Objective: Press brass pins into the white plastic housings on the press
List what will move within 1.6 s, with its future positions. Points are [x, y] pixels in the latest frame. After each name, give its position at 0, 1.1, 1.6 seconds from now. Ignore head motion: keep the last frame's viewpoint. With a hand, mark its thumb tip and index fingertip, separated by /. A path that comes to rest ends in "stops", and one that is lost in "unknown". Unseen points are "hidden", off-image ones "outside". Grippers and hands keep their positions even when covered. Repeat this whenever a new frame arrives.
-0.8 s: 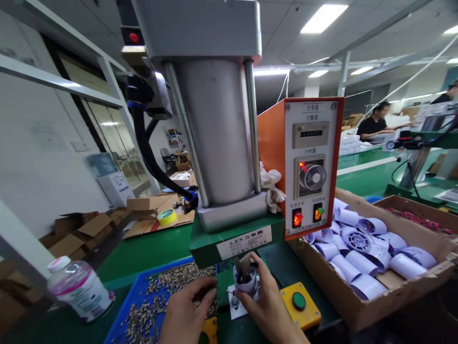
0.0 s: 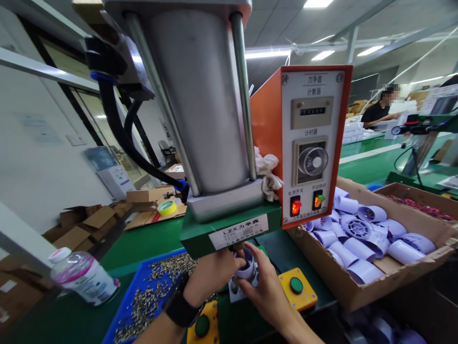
left hand: [237, 265]/[240, 263] [191, 308]/[193, 298] [205, 291]/[205, 296]
right hand: [243, 280]/[245, 246] [298, 299]/[292, 286] [290, 294]/[285, 278]

